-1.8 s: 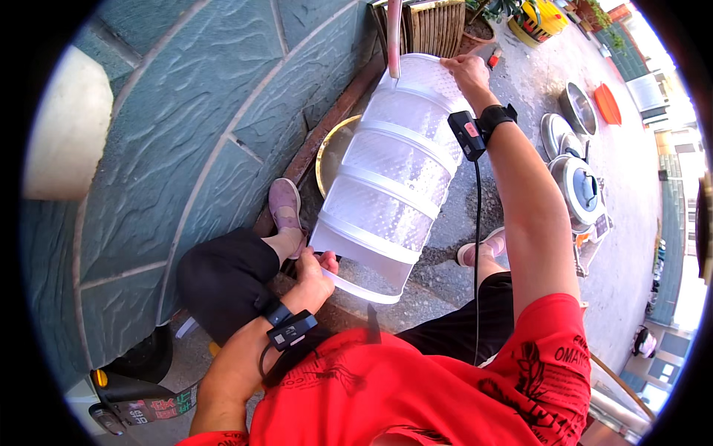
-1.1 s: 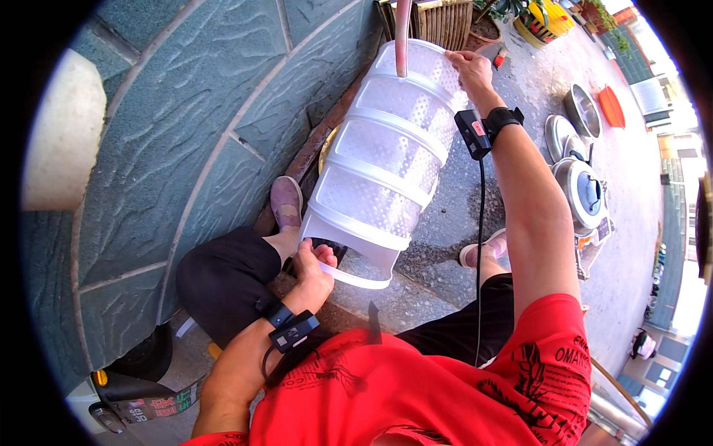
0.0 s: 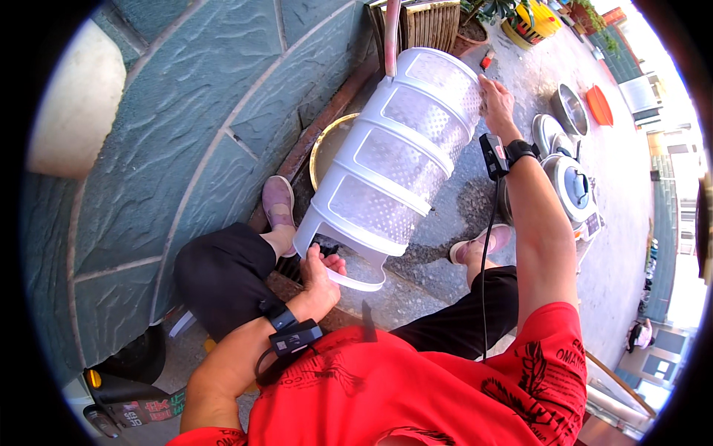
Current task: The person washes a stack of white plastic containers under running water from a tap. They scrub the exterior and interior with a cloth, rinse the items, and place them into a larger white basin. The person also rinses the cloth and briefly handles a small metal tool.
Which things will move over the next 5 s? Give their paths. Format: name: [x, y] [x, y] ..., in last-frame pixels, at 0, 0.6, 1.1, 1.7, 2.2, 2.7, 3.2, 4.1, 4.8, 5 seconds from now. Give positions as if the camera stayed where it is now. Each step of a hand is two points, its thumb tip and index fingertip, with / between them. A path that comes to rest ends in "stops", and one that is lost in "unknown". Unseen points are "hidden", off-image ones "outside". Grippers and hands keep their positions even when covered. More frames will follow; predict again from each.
white tiered plastic food container: [392, 165] [390, 162] [385, 176] [386, 186] [381, 194] [382, 195] [391, 198] [397, 192] [404, 190] [407, 189]
small white cloth: hidden hidden hidden hidden hidden hidden hidden [462, 121] [472, 112] [461, 104]
left hand: [313, 243]/[320, 254] [318, 248]/[326, 259] [332, 271]/[341, 286] [329, 286]/[339, 297] [334, 297]/[343, 302] [340, 300]/[345, 306] [341, 297]/[347, 302] [355, 269]/[339, 231] [362, 251]/[394, 224] [366, 250]/[400, 229]
right hand: [480, 76]/[479, 84] [465, 69]/[465, 73] [427, 64]/[428, 71] [433, 78]/[434, 85] [418, 83]/[419, 88] [413, 87]/[416, 88] [430, 95]/[432, 97] [451, 100]/[450, 101] [464, 115]/[466, 106] [458, 102]/[458, 94]

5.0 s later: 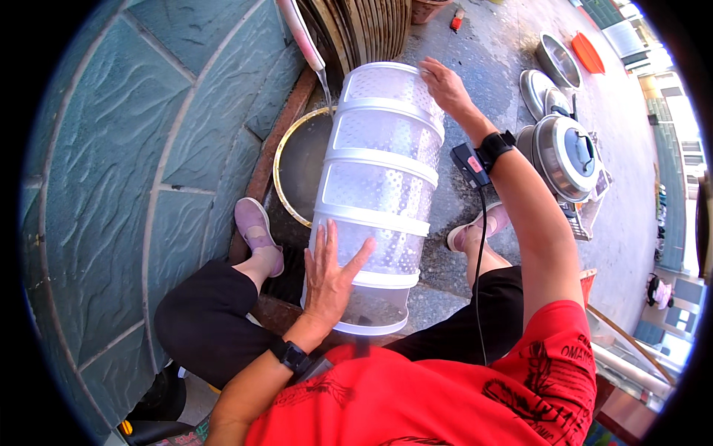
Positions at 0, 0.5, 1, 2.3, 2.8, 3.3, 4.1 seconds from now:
small white cloth: [427, 76] [423, 75] hidden [406, 65] [362, 65] [441, 86] [443, 102]
right hand: [422, 74]/[421, 64] [419, 68]/[417, 59] [377, 60]/[373, 52] [408, 63]/[405, 58] [365, 60]/[363, 56] [443, 83]/[443, 80] [445, 96]/[445, 94]

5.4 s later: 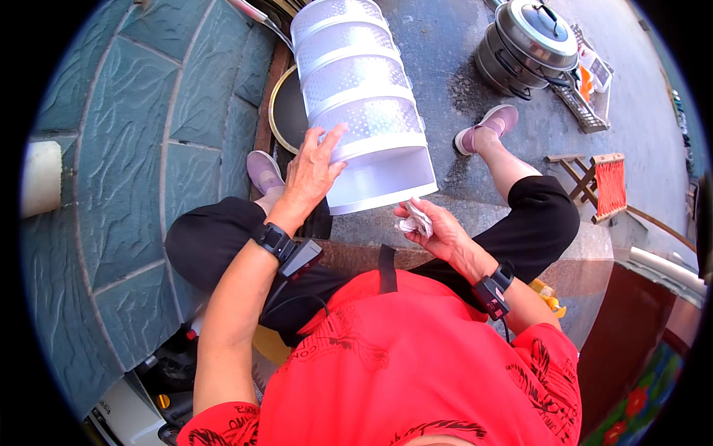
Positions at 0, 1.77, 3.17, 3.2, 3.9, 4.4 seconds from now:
white tiered plastic food container: [356, 97] [356, 100] [349, 95] [349, 94] [340, 97] [338, 96]
small white cloth: [416, 221] [340, 135] [334, 140] [336, 137] [393, 104] [388, 88]
left hand: [341, 164]/[342, 129] [342, 170]/[335, 159] [345, 170]/[337, 160] [344, 170]/[337, 160] [349, 173]/[344, 159] [353, 171]/[347, 156]
right hand: [415, 199]/[405, 204] [354, 130]/[353, 120] [351, 131]/[350, 125] [343, 136]/[341, 130] [392, 90]/[382, 85] [374, 90]/[358, 82]

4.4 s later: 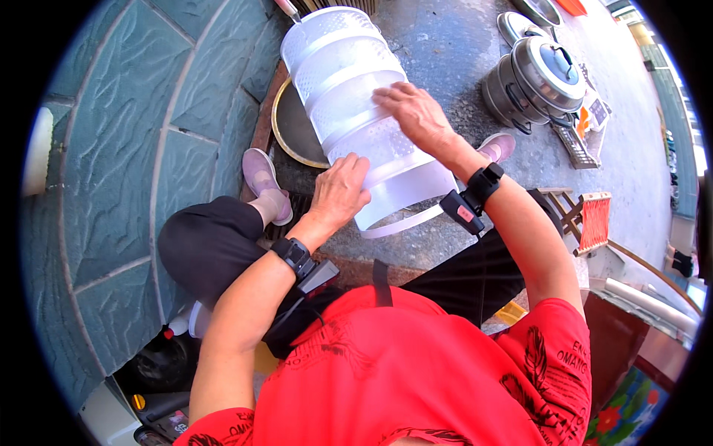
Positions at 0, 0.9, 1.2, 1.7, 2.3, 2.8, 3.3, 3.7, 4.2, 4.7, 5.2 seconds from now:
white tiered plastic food container: [359, 109] [355, 114] [351, 114] [355, 114] [356, 116] [356, 114] [348, 113] [348, 108] [354, 118] [368, 127] [373, 131]
small white cloth: [408, 109] [401, 85] [399, 82] [413, 74] [425, 117] [433, 114] [374, 59] [430, 87] [467, 223] [430, 201] [448, 193]
left hand: [363, 188]/[360, 173] [363, 195]/[357, 179] [362, 196]/[357, 180] [364, 194]/[360, 180] [363, 193]/[357, 179] [365, 193]/[360, 179] [364, 197]/[360, 184] [368, 195]/[364, 182] [369, 189]/[362, 174] [362, 187]/[349, 175] [274, 119]/[267, 118]
right hand: [395, 110]/[380, 98] [396, 84]/[394, 85] [394, 82]/[395, 81] [409, 69]/[406, 78] [424, 120]/[424, 116] [430, 113]/[432, 110] [371, 60]/[372, 59] [416, 60]/[416, 58] [460, 182]/[455, 193] [429, 163]/[427, 165] [453, 151]/[452, 156]

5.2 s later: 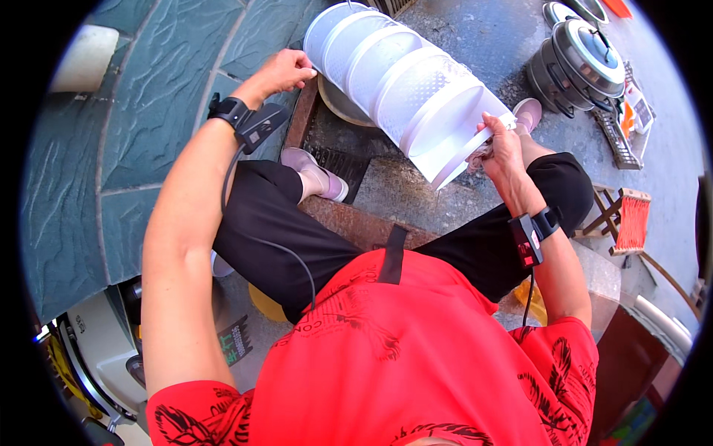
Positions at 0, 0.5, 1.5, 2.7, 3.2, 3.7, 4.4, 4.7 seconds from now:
white tiered plastic food container: [405, 89] [404, 92] [404, 80] [405, 50] [424, 38] [424, 27] [389, 26] [382, 17]
small white cloth: [478, 156] [473, 150] [501, 145] [527, 79] [540, 73] [541, 77] [512, 68] [507, 60]
left hand: [313, 75]/[307, 75] [275, 98]/[271, 98] [315, 48]/[306, 39] [306, 36]/[309, 41] [324, 24]/[320, 27] [324, 9]/[320, 13] [294, 3]/[289, 4] [287, 1]/[282, 2]
right hand: [484, 114]/[484, 120] [479, 108]/[475, 116] [495, 108]/[497, 111] [524, 49]/[524, 52] [547, 46]/[545, 46] [551, 51]/[553, 59] [507, 50]/[509, 56] [503, 41]/[505, 46]

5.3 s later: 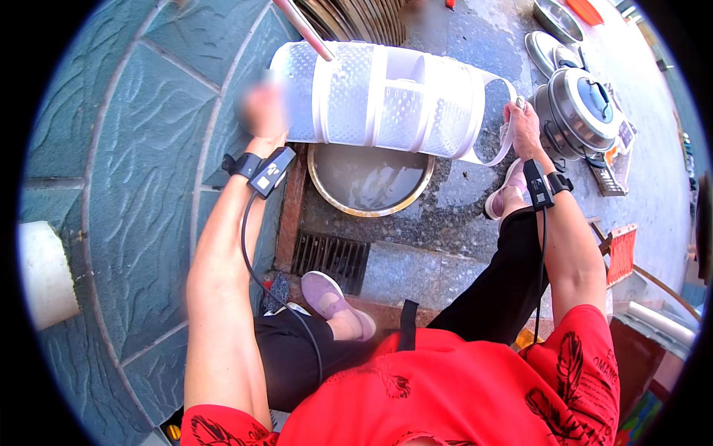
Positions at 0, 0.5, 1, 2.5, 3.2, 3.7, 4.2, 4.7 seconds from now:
white tiered plastic food container: [388, 98] [393, 103] [394, 123] [379, 152] [393, 150] [359, 141] [365, 132] [367, 145]
small white cloth: [511, 120] [511, 130] [510, 117] [376, 93] [518, 165] [473, 92] [463, 73] [460, 83]
left hand: [281, 84]/[275, 86] [276, 93]/[276, 97] [285, 123]/[284, 137] [281, 172]/[276, 188] [283, 168]/[280, 181] [257, 188]/[264, 192] [259, 176]/[267, 176] [256, 172]/[264, 175]
right hand: [508, 102]/[508, 105] [519, 108]/[511, 113] [517, 90]/[513, 96] [388, 94]/[385, 95] [506, 125]/[512, 130] [471, 61]/[476, 48] [461, 42]/[467, 29] [456, 57]/[456, 45]

